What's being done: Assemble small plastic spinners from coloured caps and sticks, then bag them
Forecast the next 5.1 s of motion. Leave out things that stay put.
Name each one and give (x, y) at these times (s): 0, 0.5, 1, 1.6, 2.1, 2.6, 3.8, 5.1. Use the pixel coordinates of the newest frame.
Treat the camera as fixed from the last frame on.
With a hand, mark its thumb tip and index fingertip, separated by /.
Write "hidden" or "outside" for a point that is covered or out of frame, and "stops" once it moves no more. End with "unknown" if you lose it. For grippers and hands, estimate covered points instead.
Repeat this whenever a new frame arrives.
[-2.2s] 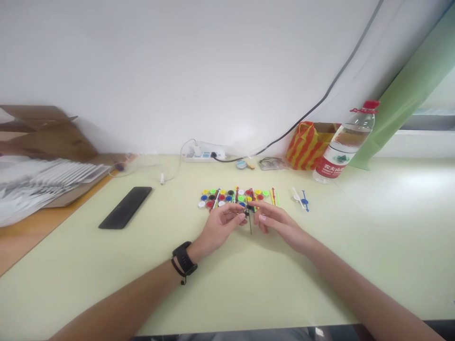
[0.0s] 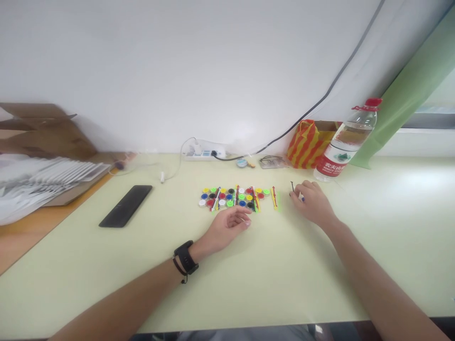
red plastic cap: (260, 196) (260, 196) (260, 196) (260, 196) (260, 196) (264, 198) (255, 235) (248, 218)
left hand: (252, 224)/(252, 215) (253, 225)/(252, 219) (253, 225)/(253, 222) (253, 226)/(253, 224) (253, 225)/(252, 225) (252, 226)/(252, 222) (258, 240)/(259, 241) (254, 228)/(252, 219)
right hand: (292, 194)/(298, 200) (281, 200)/(276, 197) (280, 199)/(276, 201) (279, 197)/(278, 198) (274, 203)/(269, 200) (277, 206)/(272, 204) (275, 199)/(270, 199) (276, 197)/(274, 196)

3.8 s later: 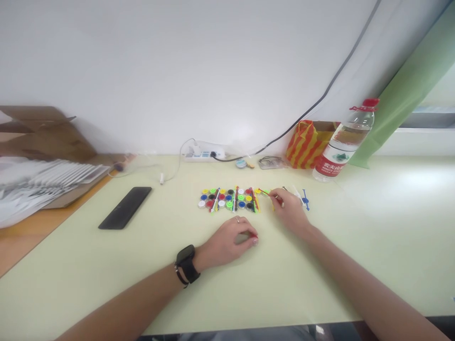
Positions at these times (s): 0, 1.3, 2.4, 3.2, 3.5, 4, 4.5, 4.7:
red plastic stick: (271, 197) (270, 194) (248, 215) (243, 218) (247, 218) (247, 223) (253, 223) (252, 219)
red plastic cap: (255, 236) (247, 219) (247, 218) (246, 217) (245, 218) (245, 224) (251, 220) (249, 216)
left hand: (258, 241)/(259, 241) (253, 228)/(251, 219) (251, 223)/(253, 218) (251, 222)/(251, 217) (252, 225)/(248, 220) (249, 230)/(249, 226) (252, 226)/(250, 218) (251, 223)/(249, 216)
right hand: (275, 199)/(270, 199) (276, 197)/(273, 196) (258, 218)/(250, 218) (258, 224)/(249, 226) (257, 218)/(254, 219) (255, 220)/(255, 222) (261, 212)/(257, 207) (261, 215)/(255, 207)

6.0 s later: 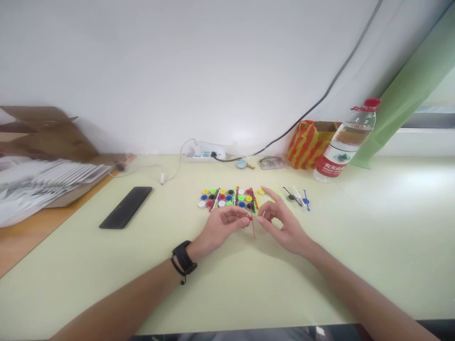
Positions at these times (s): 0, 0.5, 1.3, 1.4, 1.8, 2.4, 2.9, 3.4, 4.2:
right hand: (260, 219)/(261, 192) (263, 213)/(259, 212) (263, 217)/(265, 234) (264, 215)/(275, 236) (256, 222)/(257, 217) (261, 218)/(270, 232) (255, 224)/(254, 214) (261, 217)/(265, 226) (257, 223)/(256, 197)

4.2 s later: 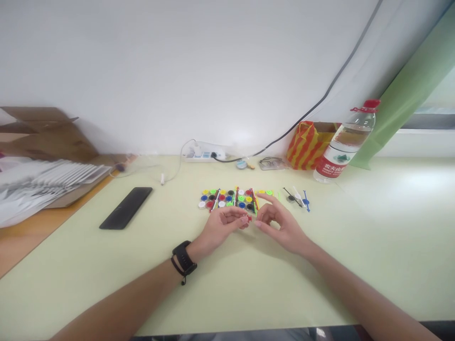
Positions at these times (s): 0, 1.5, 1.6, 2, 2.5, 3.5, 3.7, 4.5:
red plastic stick: (252, 219) (252, 220) (253, 220) (254, 225) (282, 199) (289, 199) (292, 201) (293, 201)
red plastic cap: (250, 218) (249, 218) (251, 218) (251, 221) hidden hidden (292, 201) (292, 201)
left hand: (249, 220)/(249, 216) (249, 220)/(249, 216) (249, 221)/(250, 216) (251, 227)/(250, 219) (254, 228)/(254, 225) (255, 231)/(254, 228) stops
right hand: (257, 224)/(256, 197) (263, 213)/(276, 232) (262, 214)/(272, 228) (253, 224)/(257, 236) (285, 206)/(291, 215) (283, 196)/(290, 212) (298, 197)/(293, 211) (303, 199)/(291, 196)

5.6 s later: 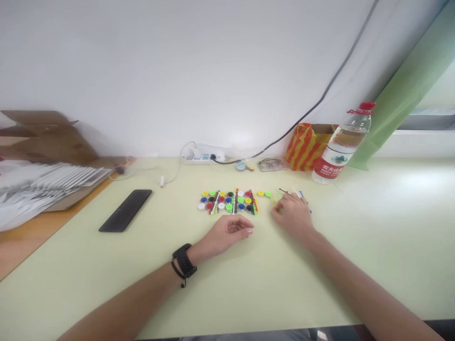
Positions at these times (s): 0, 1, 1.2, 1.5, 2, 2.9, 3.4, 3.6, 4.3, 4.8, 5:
yellow plastic stick: (273, 202) (272, 197) (273, 198) (273, 198) (270, 198) (274, 211) (263, 222) (257, 217) (241, 222) stops
yellow plastic cap: (261, 194) (261, 194) (262, 193) (262, 194) (261, 194) (263, 218) (248, 230) (243, 221) (243, 218) (244, 221) (245, 223)
left hand: (255, 234)/(254, 231) (255, 234)/(254, 231) (255, 234)/(254, 231) (255, 234)/(255, 232) (255, 234)/(255, 232) (254, 237)/(253, 222) (255, 236)/(250, 231) (252, 228)/(250, 222) (251, 223)/(252, 215) (249, 227)/(252, 217) (250, 227)/(251, 219)
right hand: (278, 208)/(280, 214) (281, 200)/(281, 205) (281, 201)/(282, 206) (281, 200)/(282, 206) (280, 201)/(280, 205) (287, 210)/(292, 215) (275, 216)/(272, 218) (271, 212)/(269, 214) (257, 219)/(253, 218) (258, 222)/(255, 224) (258, 223)/(257, 225)

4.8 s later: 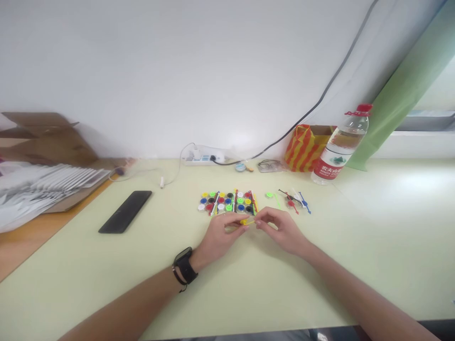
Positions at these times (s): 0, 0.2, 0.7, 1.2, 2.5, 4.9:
right hand: (258, 223)/(255, 224) (259, 224)/(258, 226) (258, 223)/(258, 226) (259, 218)/(253, 207) (259, 219)/(264, 193) (283, 205)/(282, 210)

